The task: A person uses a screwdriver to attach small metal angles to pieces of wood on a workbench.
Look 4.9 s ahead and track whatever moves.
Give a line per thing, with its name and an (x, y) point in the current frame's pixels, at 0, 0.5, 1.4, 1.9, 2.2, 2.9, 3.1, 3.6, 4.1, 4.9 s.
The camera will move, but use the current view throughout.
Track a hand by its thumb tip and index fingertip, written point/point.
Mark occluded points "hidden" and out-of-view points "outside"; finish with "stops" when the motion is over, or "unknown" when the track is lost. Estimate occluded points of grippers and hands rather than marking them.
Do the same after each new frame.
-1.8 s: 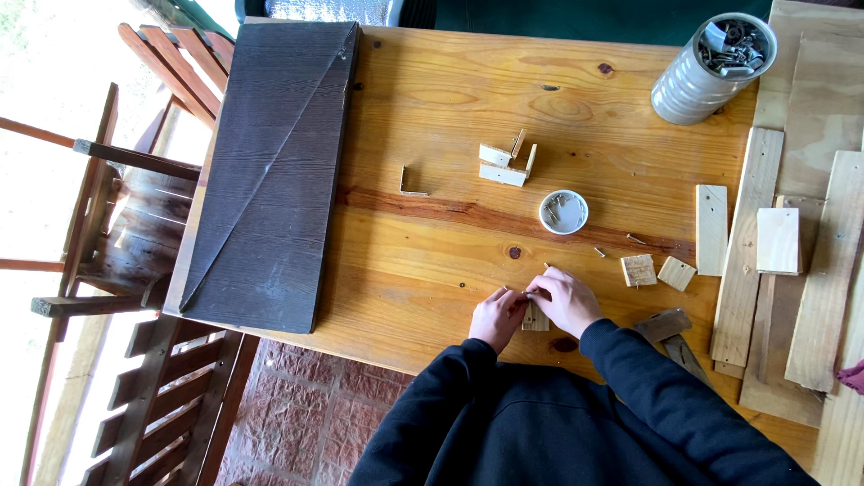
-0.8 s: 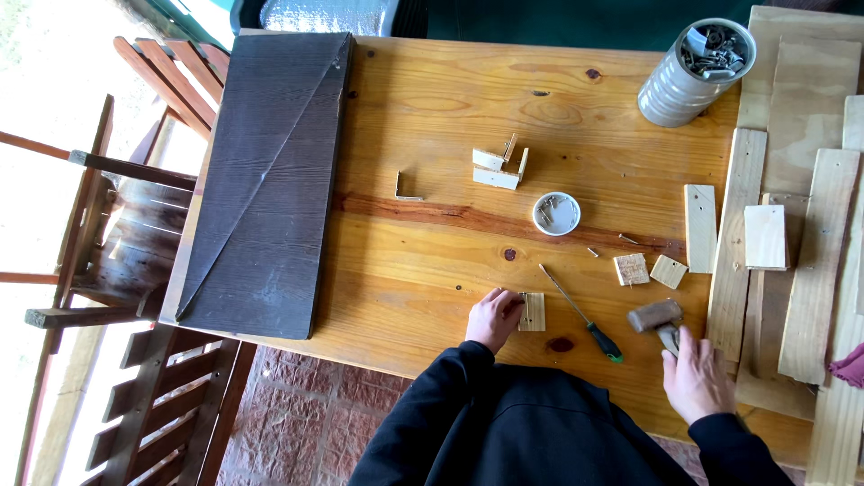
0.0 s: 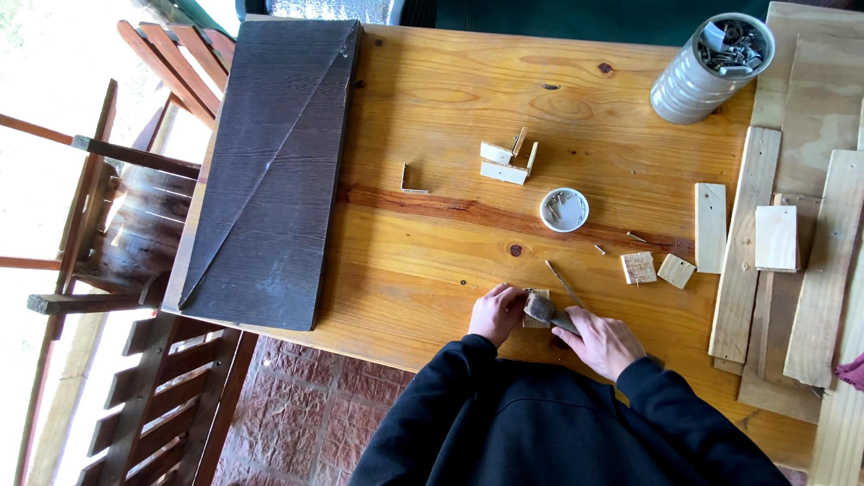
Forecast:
wooden-handled hammer: (562, 320) (566, 321) (602, 331) (560, 317) (558, 314) (647, 330) (658, 331) (655, 342) stops
green and black screwdriver: (564, 285) (564, 285) (564, 285) (564, 285) (564, 285) (564, 285) (564, 285) (596, 321) (586, 344) (494, 445)
right hand: (557, 330)/(566, 319) (566, 335)/(575, 325) (595, 346)/(603, 335) (555, 330)/(565, 319) (557, 327)/(563, 317) (637, 341)/(656, 320) (647, 341)/(664, 320) (581, 340)/(594, 328) (592, 351)/(599, 340) (601, 321)/(599, 319)

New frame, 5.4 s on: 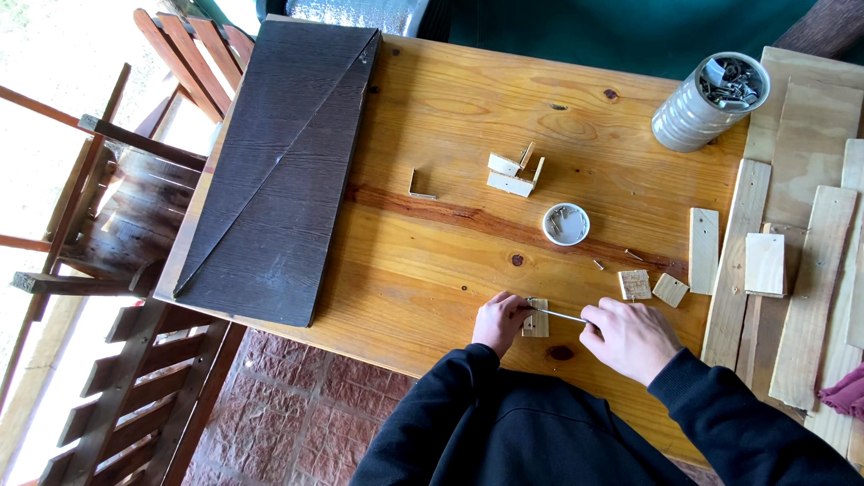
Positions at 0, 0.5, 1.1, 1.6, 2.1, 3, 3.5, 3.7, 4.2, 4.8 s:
green and black screwdriver: (578, 319) (533, 329) (509, 335) (482, 337) (487, 329) (488, 322) (468, 298) (457, 296) (477, 305) (476, 285)
right hand: (587, 323)/(598, 335) (583, 317)/(597, 333) (579, 313)/(594, 331) (575, 312)/(589, 329) (571, 312)/(579, 325) (562, 315)/(563, 319) (561, 315)/(565, 324) (564, 315)/(566, 324) (563, 315)/(559, 314) (557, 308)/(560, 314)

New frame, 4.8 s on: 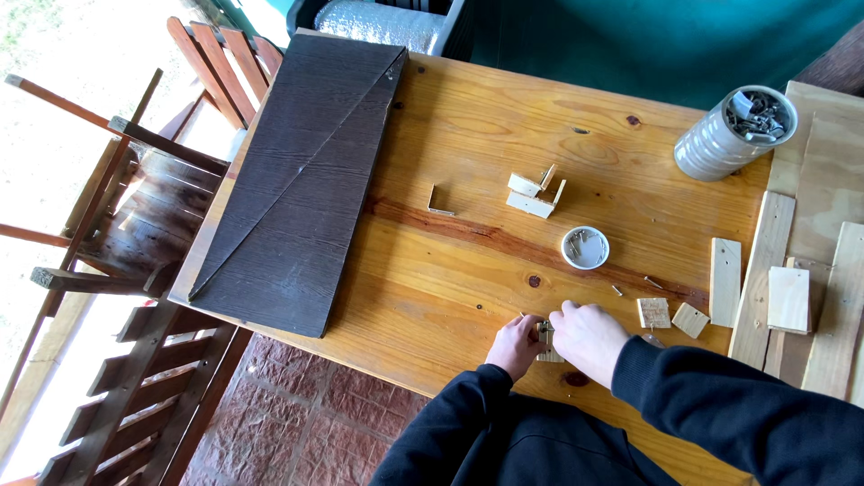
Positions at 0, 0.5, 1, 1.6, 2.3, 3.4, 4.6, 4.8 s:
green and black screwdriver: (548, 329) (559, 323) (556, 322) (594, 333) (605, 325) (570, 298) (575, 298) (568, 297)
right hand: (576, 334)/(578, 341) (571, 321)/(579, 319) (584, 318)/(587, 321) (620, 329)/(629, 335) (610, 338)/(627, 334) (552, 326)/(568, 326) (555, 327)/(569, 323) (552, 324)/(564, 319)

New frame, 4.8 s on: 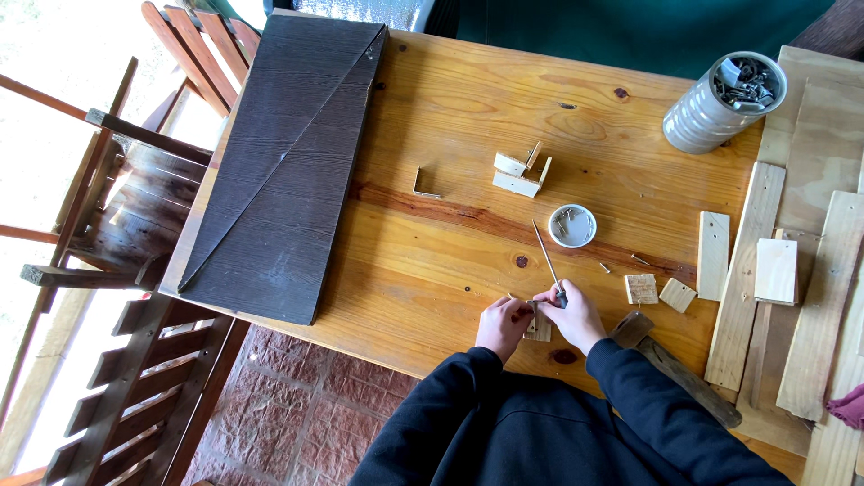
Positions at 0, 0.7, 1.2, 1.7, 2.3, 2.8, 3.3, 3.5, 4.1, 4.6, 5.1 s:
green and black screwdriver: (555, 277) (604, 331) (573, 322) (548, 315) (539, 310) stops
right hand: (539, 304)/(552, 299) (619, 334)/(616, 332) (585, 325)/(595, 334) (593, 327)/(574, 327) (559, 328)/(565, 328) (562, 311)/(566, 323) (560, 317)/(559, 325) (557, 312)/(561, 322) (560, 306)/(564, 316) (554, 311)/(553, 314) (562, 301)/(560, 306)

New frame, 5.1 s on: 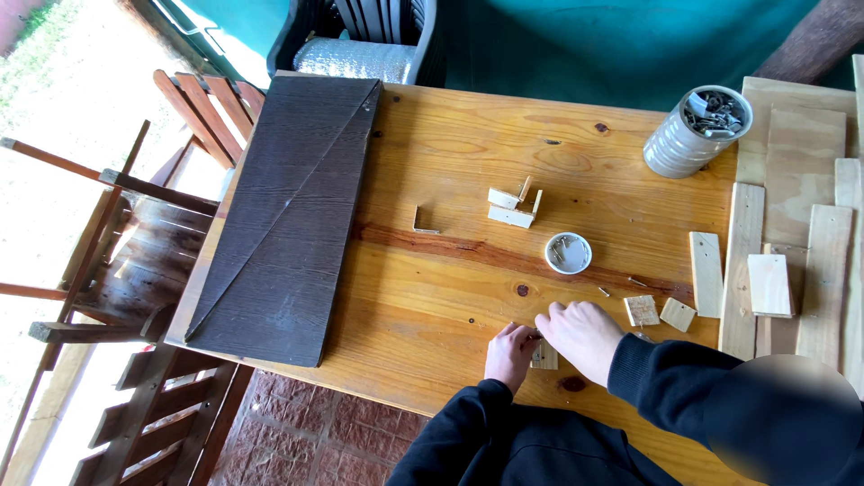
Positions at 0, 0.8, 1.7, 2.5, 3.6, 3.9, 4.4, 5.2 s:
right hand: (563, 326)/(562, 331) (562, 331)/(559, 338) (563, 344)/(562, 340) (563, 340)/(561, 342) (558, 344)/(560, 349) (561, 344)/(562, 349) stops

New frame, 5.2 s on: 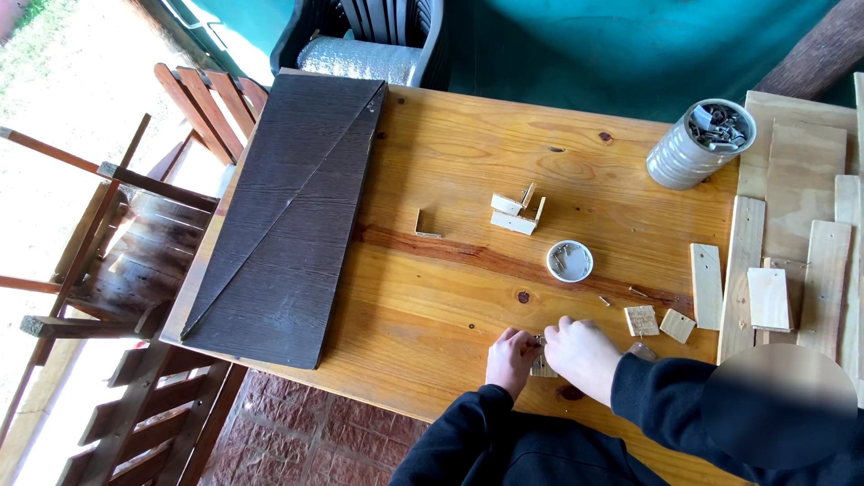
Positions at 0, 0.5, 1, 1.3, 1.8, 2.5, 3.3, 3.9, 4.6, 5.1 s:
right hand: (564, 350)/(566, 357) (560, 348)/(562, 355) (559, 361)/(563, 371) (556, 339)/(564, 351) (569, 341)/(567, 344) (555, 357)/(561, 365) (558, 353)/(565, 366) (558, 361)/(563, 362) (565, 393)/(552, 350) (563, 377)/(557, 351)

